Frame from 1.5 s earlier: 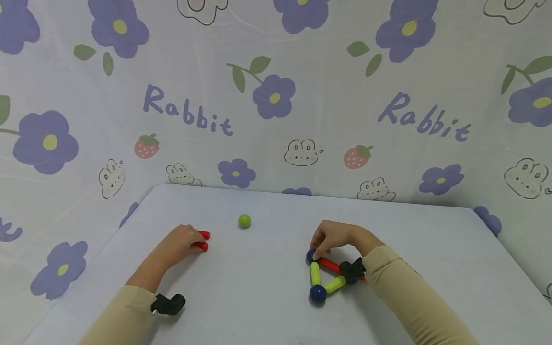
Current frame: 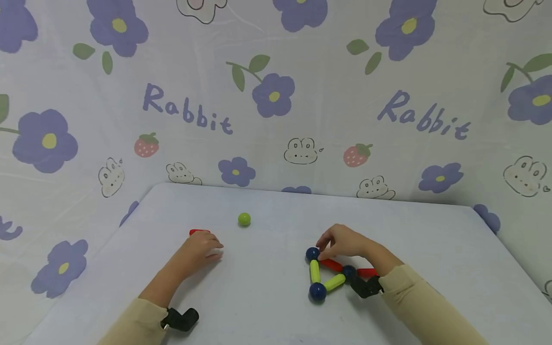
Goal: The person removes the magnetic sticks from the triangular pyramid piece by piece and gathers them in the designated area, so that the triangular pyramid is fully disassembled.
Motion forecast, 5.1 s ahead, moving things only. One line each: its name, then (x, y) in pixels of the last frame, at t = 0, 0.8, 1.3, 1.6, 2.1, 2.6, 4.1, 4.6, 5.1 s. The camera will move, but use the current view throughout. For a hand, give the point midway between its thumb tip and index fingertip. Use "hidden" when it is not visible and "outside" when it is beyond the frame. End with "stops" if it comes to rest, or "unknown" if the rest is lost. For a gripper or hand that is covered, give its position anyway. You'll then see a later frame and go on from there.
dark blue magnetic ball: (317, 292) (317, 292) (313, 293) (309, 293) (307, 296) (308, 296) (293, 282) (290, 279) (287, 278)
yellow-green magnetic stick: (315, 271) (315, 271) (313, 273) (310, 274) (308, 275) (309, 275) (305, 269) (303, 266) (299, 268)
yellow-green magnetic stick: (335, 283) (334, 283) (331, 286) (328, 287) (325, 292) (326, 292) (331, 297) stops
dark blue magnetic ball: (348, 273) (348, 273) (348, 273) (348, 273) (348, 273) (348, 273) (348, 273) (348, 273) (343, 285)
red magnetic stick: (367, 273) (370, 277) (372, 279) (370, 282) (367, 286) (368, 287) hidden (363, 288) (365, 295)
left hand: (232, 244) (283, 272) (303, 279) (312, 282) (312, 286) (313, 286) (300, 272) (297, 268) (294, 268)
right hand: (318, 246) (329, 274) (328, 280) (323, 282) (318, 284) (318, 284) (322, 286) (307, 257) (298, 263)

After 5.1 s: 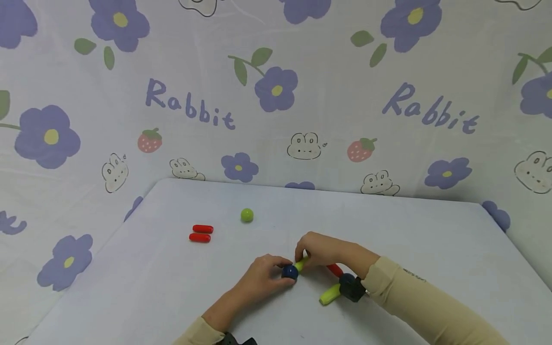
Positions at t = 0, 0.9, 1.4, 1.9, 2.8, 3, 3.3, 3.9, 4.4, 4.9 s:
dark blue magnetic ball: (290, 273) (290, 273) (276, 269) (276, 252) (271, 223) stops
yellow-green magnetic stick: (302, 264) (303, 266) (311, 267) (311, 267) (315, 267) (315, 266) (315, 266) (314, 269) (311, 275) (305, 281)
dark blue magnetic ball: hidden hidden hidden hidden (332, 257) (332, 257) (332, 257) (329, 257) (323, 260) (316, 267)
red magnetic stick: (335, 270) (335, 273) (342, 274) (344, 276) (344, 276) (344, 275) (344, 276) (343, 276) (340, 275) (337, 279)
yellow-green magnetic stick: (330, 294) (331, 302) (337, 301) (337, 301) (338, 301) (338, 301) (337, 301) (340, 303) (343, 303) (347, 307)
dark blue magnetic ball: (346, 281) hidden hidden hidden (357, 294) (357, 294) (357, 293) (357, 292) (357, 288) (355, 287)
red magnetic stick: (368, 291) (373, 303) (380, 306) (382, 307) (374, 303) (376, 305) (378, 306) (385, 305) (375, 291) (372, 287)
left hand: (297, 263) (295, 263) (285, 261) (283, 245) (280, 218) (279, 216) (279, 213) (279, 211) (306, 252) (307, 276)
right hand: (301, 259) (304, 262) (310, 261) (310, 258) (332, 250) (331, 251) (331, 251) (329, 252) (323, 253) (317, 260)

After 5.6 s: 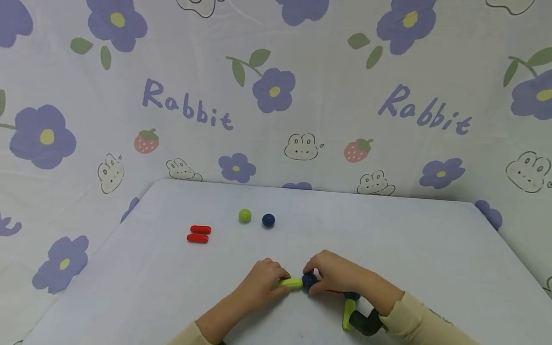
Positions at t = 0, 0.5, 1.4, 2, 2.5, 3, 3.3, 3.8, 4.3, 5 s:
yellow-green magnetic stick: (291, 283) (290, 289) (274, 280) (234, 266) (199, 252) (196, 248) stops
left hand: (293, 274) (293, 279) (280, 272) (241, 259) (209, 246) (207, 243) (207, 242) (207, 242) (218, 245) (242, 254)
right hand: (308, 273) (308, 281) (310, 279) (312, 278) (312, 279) (313, 278) (313, 278) (313, 279) (318, 276) (348, 283)

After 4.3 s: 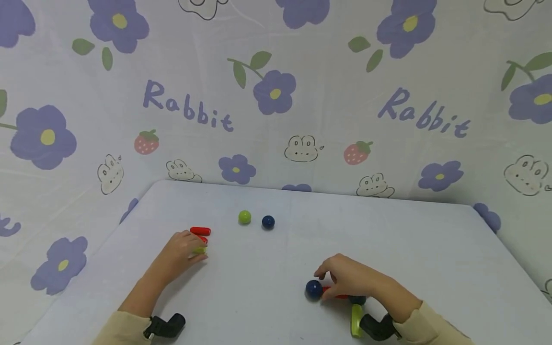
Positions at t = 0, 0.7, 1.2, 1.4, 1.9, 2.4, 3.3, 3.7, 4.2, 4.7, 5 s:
dark blue magnetic ball: (314, 289) (314, 289) (312, 290) (312, 292) (312, 292) (311, 292) (288, 268) (294, 241) (296, 225) stops
left hand: (218, 246) (242, 256) (289, 272) (307, 277) (319, 283) (317, 283) (295, 260) (301, 234) (301, 217) stops
right hand: (318, 278) (348, 285) (340, 286) (338, 285) (335, 285) (330, 287) (340, 283) stops

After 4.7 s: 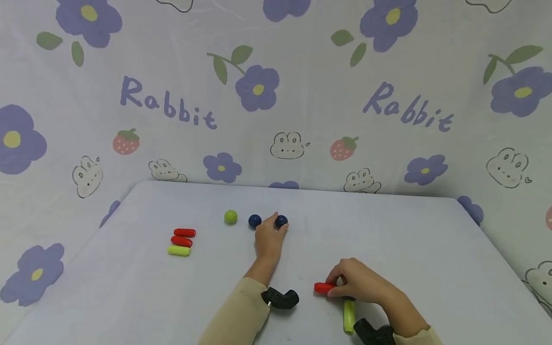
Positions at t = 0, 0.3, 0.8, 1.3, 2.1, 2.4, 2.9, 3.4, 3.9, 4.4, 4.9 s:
red magnetic stick: (325, 287) (324, 287) (321, 286) (317, 283) (317, 283) (316, 284) (315, 283) (288, 273) (249, 265) (184, 264) (174, 263)
yellow-green magnetic stick: (349, 316) (348, 315) (346, 312) (341, 310) (337, 310) (335, 312) (335, 312) (340, 310) (339, 308) stops
left hand: (286, 213) (286, 213) (299, 219) (313, 274) (315, 274) (314, 273) (315, 273) (290, 265) (254, 257) (194, 256) (187, 256)
right hand: (327, 280) (326, 279) (323, 277) (318, 275) (333, 276) (331, 277) (332, 276) (337, 276) stops

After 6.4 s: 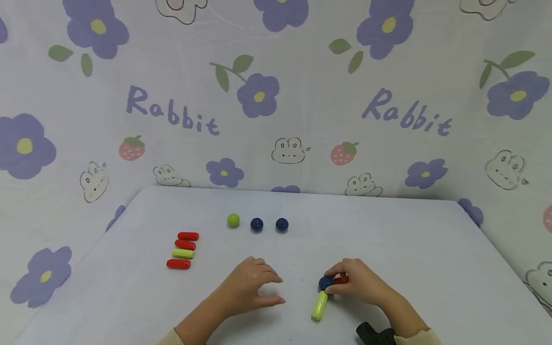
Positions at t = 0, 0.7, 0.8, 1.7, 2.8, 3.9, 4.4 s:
yellow-green magnetic stick: (319, 306) (310, 303) (309, 303) (301, 291) (239, 276) (176, 277) (176, 275)
left hand: (288, 280) (315, 293) (314, 292) (303, 281) (246, 269) (190, 269) (190, 269)

